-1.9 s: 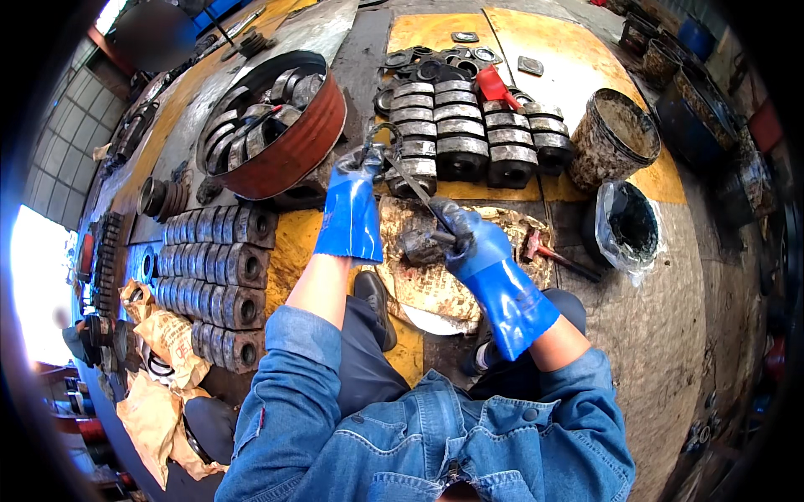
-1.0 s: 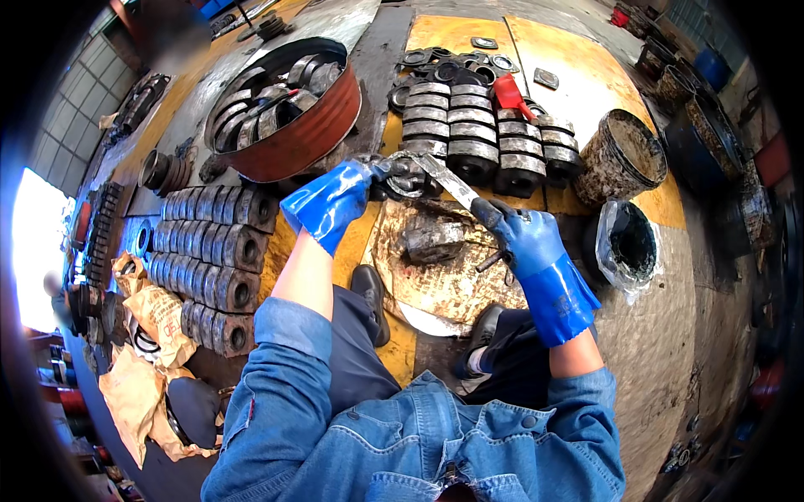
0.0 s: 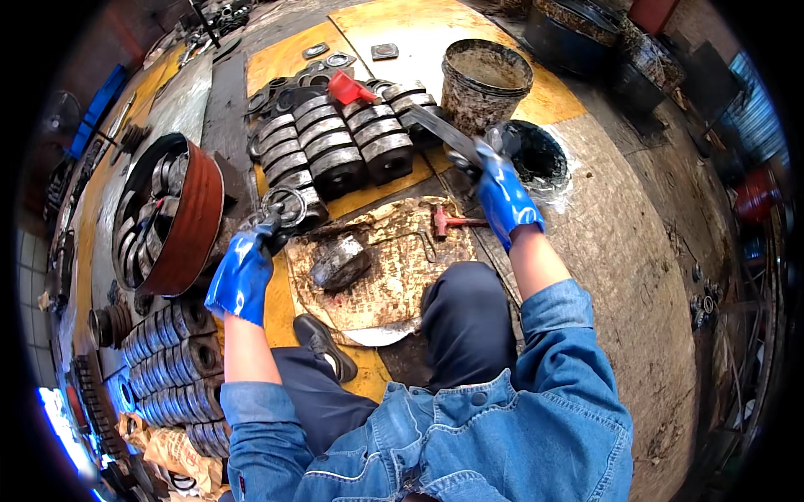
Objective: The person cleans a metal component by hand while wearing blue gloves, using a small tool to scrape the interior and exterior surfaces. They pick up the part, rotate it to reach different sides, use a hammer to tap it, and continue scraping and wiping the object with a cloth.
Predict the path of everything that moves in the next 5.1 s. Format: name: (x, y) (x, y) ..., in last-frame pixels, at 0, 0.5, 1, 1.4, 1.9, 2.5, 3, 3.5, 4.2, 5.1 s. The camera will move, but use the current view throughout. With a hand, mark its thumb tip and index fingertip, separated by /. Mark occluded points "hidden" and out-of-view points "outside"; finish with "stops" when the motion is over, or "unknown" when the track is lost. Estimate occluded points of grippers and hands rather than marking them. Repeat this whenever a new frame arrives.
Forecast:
dark metal ring: (284, 207) (290, 206) (287, 224) (286, 250) (287, 255) (280, 263) (270, 239) (257, 218) (231, 198) (245, 194)
long flat metal scraper: (446, 133) (541, 218) (313, 217) (291, 248) (292, 249) (312, 238) (321, 218) (320, 209) (296, 224) (425, 108)
left hand: (272, 221)/(274, 212) (270, 238)/(280, 222) (264, 248)/(265, 234) (280, 252)/(279, 237) (275, 257)/(278, 239) (275, 261)/(274, 250) (266, 241)/(268, 230) (252, 220)/(252, 208) (233, 211)/(229, 195) (233, 206)/(235, 189)
right hand: (483, 155)/(475, 150) (555, 233)/(542, 233) (379, 228)/(361, 208) (348, 260)/(319, 245) (353, 257)/(323, 245) (350, 232)/(340, 228) (353, 204)/(350, 206) (352, 193)/(346, 202) (333, 213)/(312, 227) (469, 124)/(461, 129)

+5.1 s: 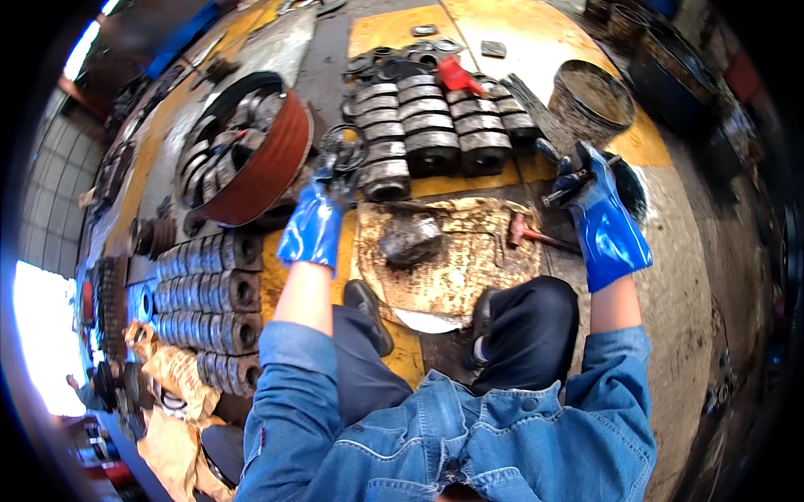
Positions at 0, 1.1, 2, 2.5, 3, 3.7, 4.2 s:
dark metal ring: (343, 148) (370, 162) (377, 158) (370, 206) (368, 205) (357, 186) (352, 169)
long flat metal scraper: (543, 118) (587, 206) (432, 176) (424, 215) (416, 198) (424, 192) hidden
left hand: (327, 156)/(334, 140) (350, 171)/(354, 155) (380, 186)/(382, 171) (349, 218)/(350, 205) (336, 203)/(335, 210) (333, 187)/(337, 187) (342, 163)/(342, 155)
right hand: (579, 146)/(571, 148) (589, 219)/(587, 216) (472, 174)/(452, 183) (455, 212)/(445, 216) (449, 216)/(443, 203) (464, 191)/(457, 203) (451, 186)/(437, 200)

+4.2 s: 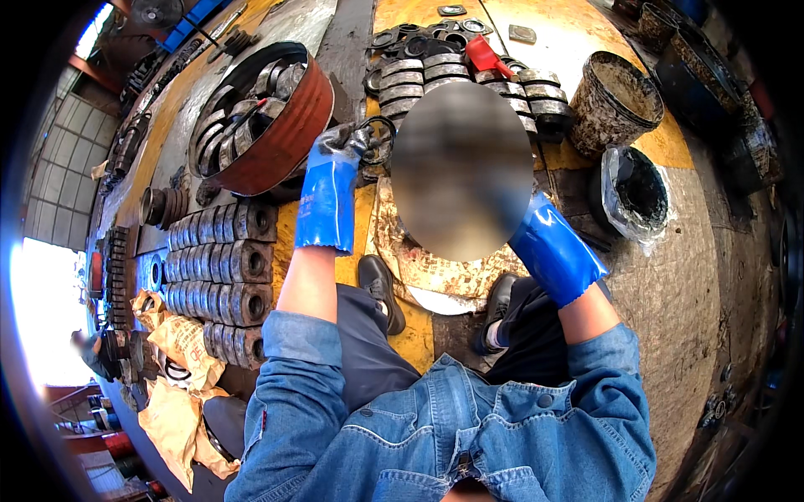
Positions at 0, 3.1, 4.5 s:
dark metal ring: (376, 139) (384, 118) (401, 121)
long flat metal scraper: hidden (459, 145) (553, 151)
left hand: (366, 133)/(366, 125) (375, 131)/(380, 117) (375, 120)/(396, 114)
right hand: (480, 164)/(463, 177) (513, 155)/(496, 161) (601, 172)/(586, 171)

